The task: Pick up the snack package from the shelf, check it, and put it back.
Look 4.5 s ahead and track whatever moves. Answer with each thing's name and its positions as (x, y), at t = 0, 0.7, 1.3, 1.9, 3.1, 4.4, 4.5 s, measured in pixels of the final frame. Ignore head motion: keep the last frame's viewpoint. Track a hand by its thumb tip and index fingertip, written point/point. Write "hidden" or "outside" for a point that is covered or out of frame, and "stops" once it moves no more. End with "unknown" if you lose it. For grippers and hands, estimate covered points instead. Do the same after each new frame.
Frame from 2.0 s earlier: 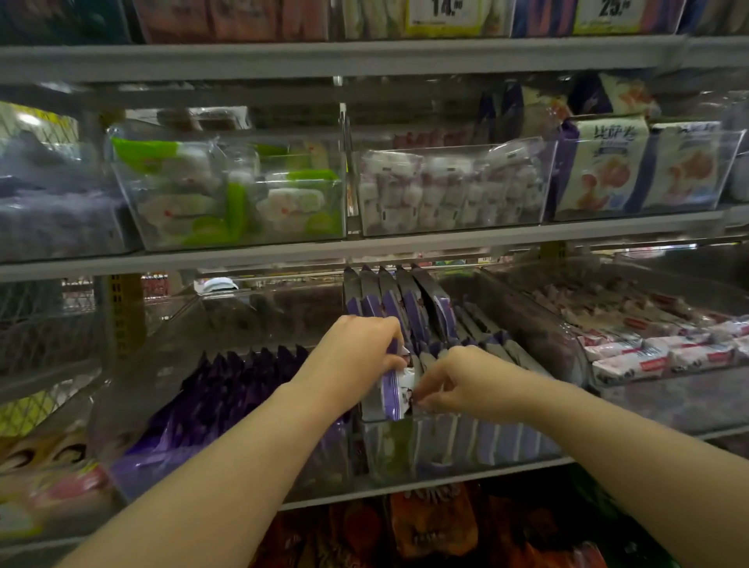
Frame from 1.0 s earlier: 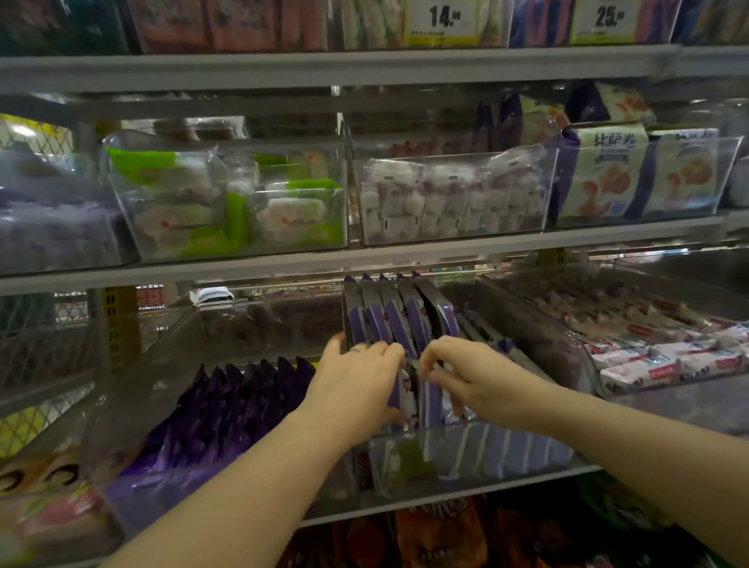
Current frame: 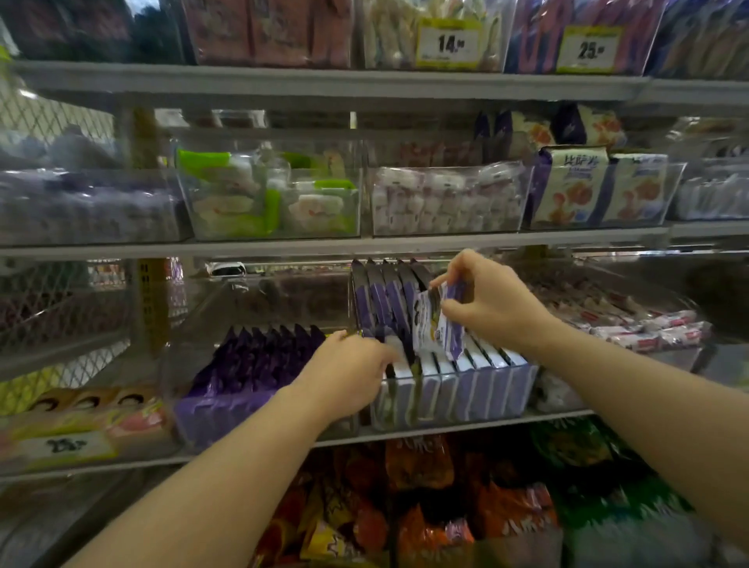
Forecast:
purple and white seaweed roll packet: (440, 321) outside outside outside outside outside outside
left hand: (376, 356)/(397, 353) outside/(390, 535) outside outside outside outside/(406, 562) outside/(397, 553)
right hand: (441, 302)/(448, 287) outside/(463, 551) outside outside outside outside/(454, 549) outside/(448, 535)

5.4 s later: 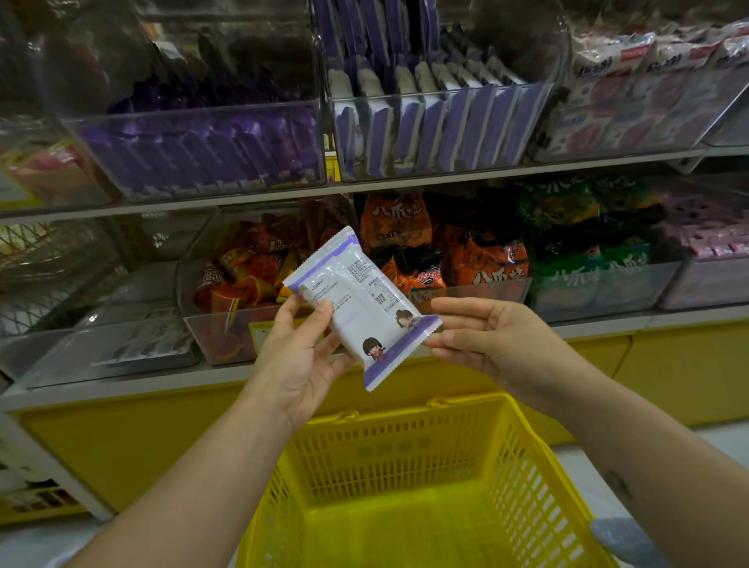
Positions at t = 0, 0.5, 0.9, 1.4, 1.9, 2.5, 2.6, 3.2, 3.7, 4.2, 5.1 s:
purple and white seaweed roll packet: (363, 308) (375, 329) (412, 343) (424, 340) (414, 348) (419, 263) (416, 214) outside outside outside (389, 2)
left hand: (334, 304)/(328, 282) (374, 305)/(339, 281) (371, 326)/(361, 310) (429, 392)/(415, 306) (386, 339)/(392, 325) (405, 289)/(374, 222) (425, 244)/(390, 160) outside outside outside outside
right hand: (438, 339)/(428, 306) (423, 347)/(398, 336) (419, 320)/(385, 318) (424, 318)/(402, 300) (415, 325)/(385, 301) (430, 263)/(449, 204) (436, 212)/(453, 159) outside outside outside (371, 19)/outside

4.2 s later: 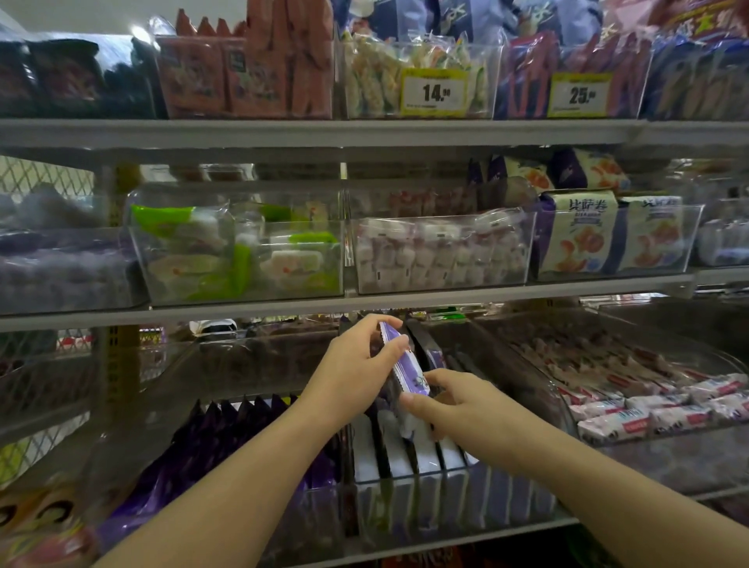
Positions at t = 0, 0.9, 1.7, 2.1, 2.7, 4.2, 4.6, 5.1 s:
purple and white seaweed roll packet: (404, 361) (406, 390) (408, 442) stops
purple and white seaweed roll packet: (427, 483) (427, 483) (427, 483) (427, 483) (431, 480) outside outside outside
left hand: (401, 336)/(406, 325) (406, 364)/(412, 352) (411, 454)/(420, 409) (404, 430)/(420, 404) (394, 431)/(412, 410) outside outside outside
right hand: (395, 391)/(404, 377) (393, 425)/(397, 381) (432, 458)/(424, 459) (414, 477)/(407, 475) (439, 451)/(438, 476) outside outside outside

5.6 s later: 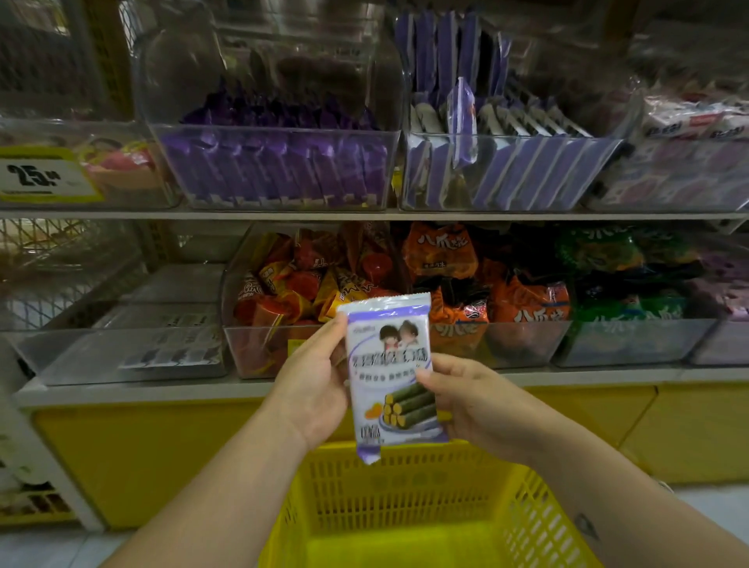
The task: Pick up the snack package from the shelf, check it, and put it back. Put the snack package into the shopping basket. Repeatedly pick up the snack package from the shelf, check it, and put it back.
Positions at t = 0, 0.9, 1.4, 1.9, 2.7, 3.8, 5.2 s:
purple and white seaweed roll packet: (393, 375) (433, 324) (430, 332) (423, 392) outside (459, 565) (459, 565)
purple and white seaweed roll packet: (494, 160) (494, 160) (494, 160) (494, 160) (494, 160) (494, 160) (482, 177)
left hand: (352, 316)/(375, 320) (387, 366)/(392, 316) (380, 334)/(389, 329) (361, 411)/(378, 404) outside (467, 255)/(492, 251) (459, 123)/(459, 141)
right hand: (410, 370)/(388, 374) (455, 308)/(422, 321) (454, 311)/(422, 327) (439, 358)/(409, 375) outside/(460, 552) (520, 228)/(507, 219) (464, 142)/(466, 140)

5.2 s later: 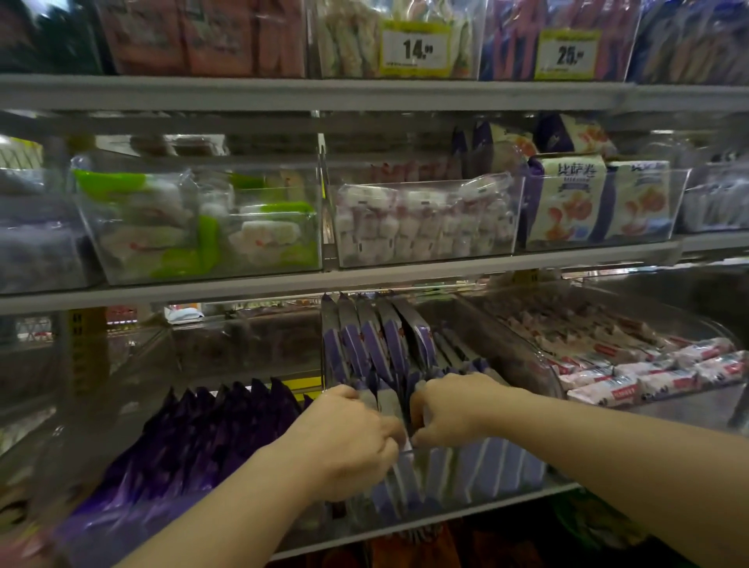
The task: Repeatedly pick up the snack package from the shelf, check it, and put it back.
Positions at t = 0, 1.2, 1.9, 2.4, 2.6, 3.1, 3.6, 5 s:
purple and white seaweed roll packet: (396, 431) (406, 454) stops
purple and white seaweed roll packet: (438, 457) outside outside outside outside outside outside outside
left hand: (394, 427)/(402, 431) outside outside outside outside outside outside outside
right hand: (405, 437)/(411, 422) outside outside outside outside outside outside outside

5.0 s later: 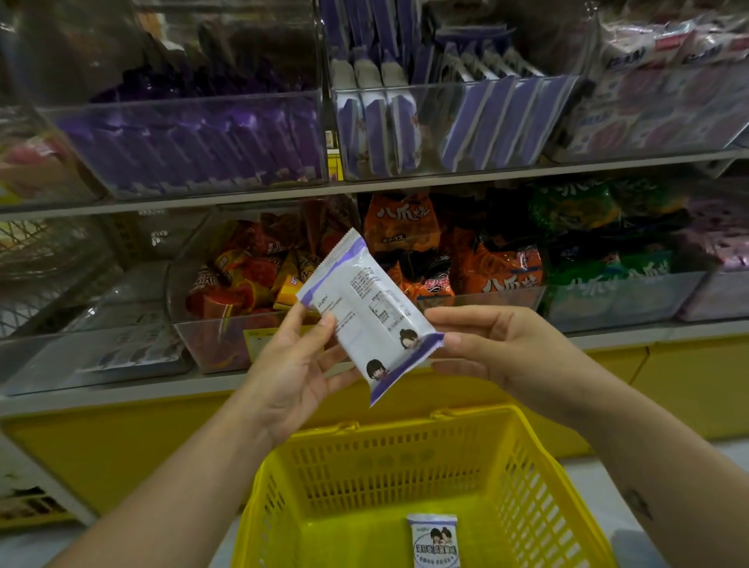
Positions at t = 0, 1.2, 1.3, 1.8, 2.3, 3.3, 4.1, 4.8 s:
purple and white seaweed roll packet: (370, 316) (365, 333) (370, 319) (400, 335) (386, 350) (396, 293) outside (443, 85)
left hand: (338, 322)/(341, 289) (351, 309)/(322, 281) (334, 304)/(313, 279) (404, 376)/(383, 300) (371, 347)/(374, 312) (404, 328)/(374, 252) (447, 13)/outside (437, 75)/(441, 76)
right hand: (443, 341)/(422, 317) (389, 402)/(391, 327) (396, 371)/(397, 318) (418, 337)/(396, 322) (395, 353)/(378, 329) (411, 376)/(404, 273) (424, 45)/(411, 41) (441, 101)/(467, 87)

